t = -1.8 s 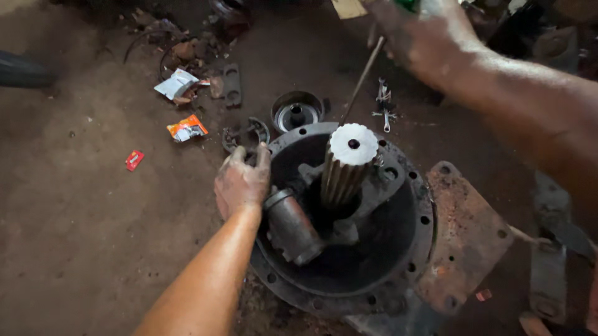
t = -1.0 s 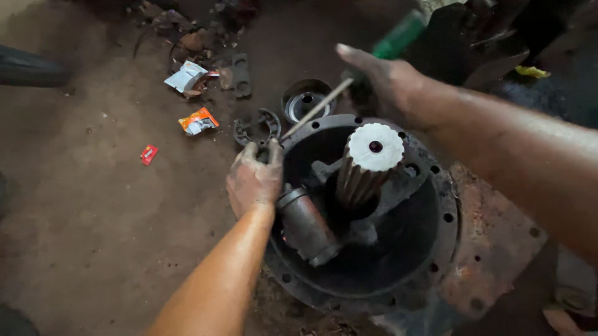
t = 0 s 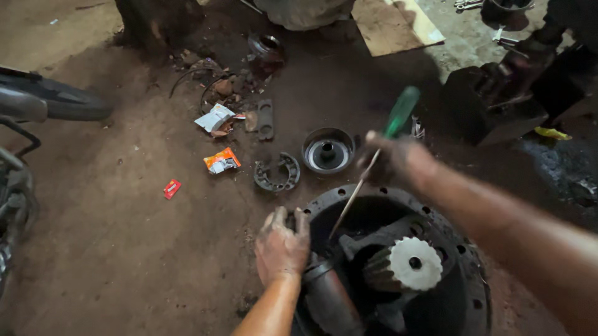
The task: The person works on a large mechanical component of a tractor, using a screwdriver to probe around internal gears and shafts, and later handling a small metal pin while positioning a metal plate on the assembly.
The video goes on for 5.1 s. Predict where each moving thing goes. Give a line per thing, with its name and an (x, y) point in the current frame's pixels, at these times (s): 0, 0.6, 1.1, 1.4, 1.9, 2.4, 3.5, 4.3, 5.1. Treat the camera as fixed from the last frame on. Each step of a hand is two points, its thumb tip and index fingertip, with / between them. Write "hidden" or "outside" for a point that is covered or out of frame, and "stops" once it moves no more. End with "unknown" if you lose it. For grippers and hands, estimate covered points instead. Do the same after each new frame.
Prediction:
green-handled screwdriver: (377, 156) (374, 140) (353, 170) (368, 147) (358, 162) (386, 136) (354, 178) (503, 135) (581, 254)
right hand: (370, 136)/(371, 145) (364, 122)/(366, 139) (346, 150)/(351, 154) (354, 125)/(361, 134) (352, 142)/(353, 151) (374, 120)/(374, 133) (355, 157)/(361, 163) (438, 119)/(427, 147) (549, 227)/(539, 239)

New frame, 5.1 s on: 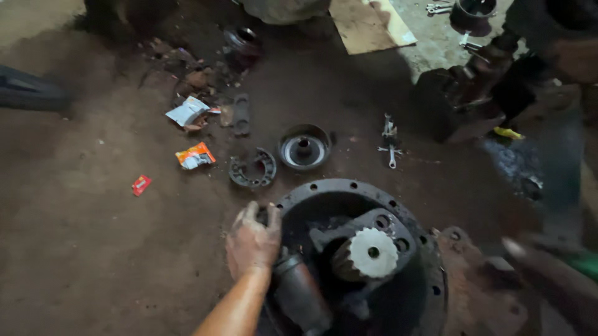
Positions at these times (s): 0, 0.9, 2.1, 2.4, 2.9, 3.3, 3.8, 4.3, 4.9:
green-handled screwdriver: (542, 245) (541, 222) outside (464, 317) (494, 242) (452, 146) (337, 150) (268, 174) (300, 182)
small dark scrubbing wad: (263, 215) (258, 206) (236, 266) (241, 270) (239, 271) (242, 270) (245, 277) (252, 276) (250, 272)
left hand: (274, 208)/(256, 204) (271, 199)/(256, 199) (245, 258)/(228, 257) (253, 263)/(232, 258) (250, 261)/(235, 267) (252, 262)/(238, 264) (254, 266)/(241, 263) (259, 268)/(247, 264) (259, 263)/(245, 258)
right hand: (515, 220)/(506, 231) (508, 325)/(486, 314) outside (450, 325)/(442, 311) (483, 220)/(459, 231) (437, 133)/(431, 153) (318, 169)/(347, 176) (265, 191)/(290, 186) (278, 198)/(306, 204)

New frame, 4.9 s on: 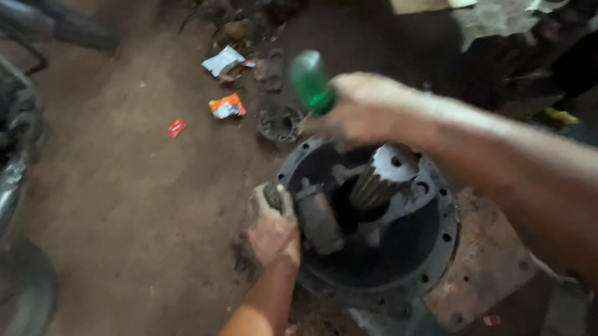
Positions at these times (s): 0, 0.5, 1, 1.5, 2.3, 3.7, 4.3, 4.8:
green-handled screwdriver: (324, 106) (359, 105) (358, 95) (367, 98) (360, 127) (330, 131) (308, 130) (317, 159)
small dark scrubbing wad: (273, 196) (297, 203) hidden hidden (374, 137) (403, 143) (397, 143) (404, 139)
left hand: (281, 188)/(268, 185) (304, 199)/(288, 186) (350, 131)/(339, 129) (360, 135)/(355, 129) (379, 136)/(379, 134) (408, 148)/(414, 137) (404, 151)/(406, 138) (410, 147)/(408, 141)
right hand: (304, 119)/(329, 129) (336, 123)/(356, 137) (334, 116)/(361, 123) (352, 101)/(366, 110) (344, 119)/(342, 126) (349, 106)/(346, 118) (324, 103)/(317, 115) (317, 132)/(321, 142)

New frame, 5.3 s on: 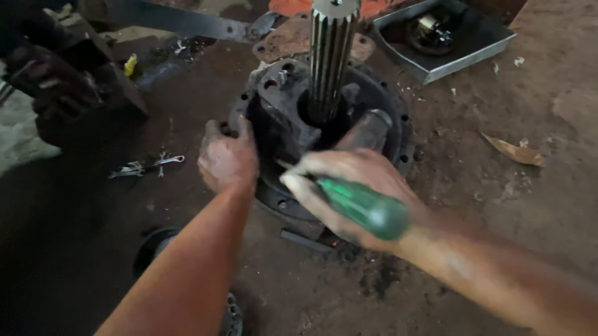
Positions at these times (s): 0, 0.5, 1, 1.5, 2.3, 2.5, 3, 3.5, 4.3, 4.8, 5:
green-handled screwdriver: (320, 184) (412, 219) (427, 222) (336, 217) (340, 227) (309, 231) (376, 230) (436, 144) (297, 194) (302, 155) (269, 109)
small dark scrubbing wad: (229, 130) (230, 131) (227, 131) (236, 132) (237, 137) (237, 139) (232, 135) (227, 132) (230, 135) (233, 137) (228, 133)
left hand: (242, 116)/(221, 129) (244, 117)/(217, 126) (235, 119)/(226, 134) (240, 120)/(232, 131) (239, 123)/(228, 131) (240, 127)/(229, 132) (236, 123)/(228, 134) (230, 117)/(217, 125) (231, 125)/(222, 129) (239, 129)/(221, 131) (234, 126)/(227, 132)
right hand: (291, 190)/(298, 191) (369, 219)/(371, 232) (382, 223)/(375, 226) (327, 220)/(321, 212) (332, 218)/(326, 210) (340, 214)/(336, 208) (358, 211)/(358, 213) (382, 186)/(379, 199) (278, 193)/(286, 181) (264, 149)/(280, 162) (229, 110)/(261, 130)

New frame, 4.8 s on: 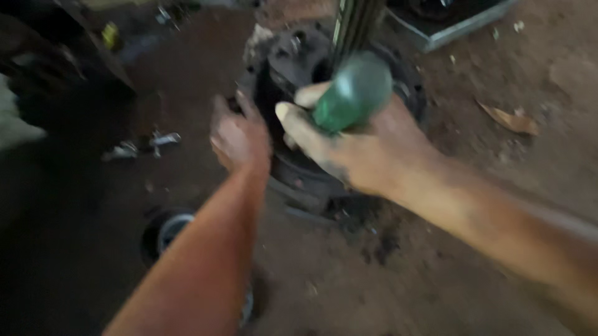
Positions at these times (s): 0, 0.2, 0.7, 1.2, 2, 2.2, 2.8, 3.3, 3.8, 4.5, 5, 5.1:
green-handled screwdriver: (326, 119) (291, 66) (318, 113) (322, 165) (364, 137) (347, 95) (362, 29) (320, 51) (279, 56) (281, 58) (281, 23) (302, 17)
small dark scrubbing wad: (234, 105) (228, 101) (236, 99) (240, 109) (247, 101) (255, 103) (251, 94) (266, 100) hidden hidden hidden hidden
left hand: (241, 95)/(219, 99) (234, 93)/(226, 100) (246, 86)/(222, 89) (260, 109)/(224, 98) (261, 95)/(230, 92) (272, 104)/(245, 98) (268, 92)/(242, 91) (276, 104)/(248, 89) (264, 104)/(245, 105) (261, 85)/(238, 80) (254, 88)/(240, 82) (253, 89)/(242, 84)
right hand: (286, 112)/(301, 128) (249, 67)/(279, 91) (273, 123)/(280, 115) (285, 166)/(292, 159) (331, 130)/(343, 140) (319, 96)/(331, 104) (333, 29)/(341, 60) (284, 48)/(293, 30) (263, 73)/(279, 65) (238, 67)/(257, 67) (247, 32)/(268, 48) (245, 36)/(272, 55)

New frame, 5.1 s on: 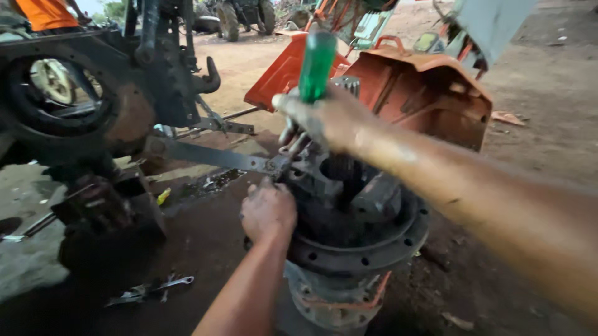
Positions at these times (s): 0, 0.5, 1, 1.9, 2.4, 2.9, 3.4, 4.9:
green-handled screwdriver: (309, 103) (364, 135) (380, 149) (336, 179) (380, 186) (425, 166) (390, 207) (404, 141)
right hand: (274, 111)/(291, 132) (329, 154)/(340, 182) (342, 170)/(351, 187) (314, 209)/(330, 204) (339, 200)/(353, 207) (371, 176)/(382, 194) (360, 217)/(358, 215) (363, 155)/(375, 174)

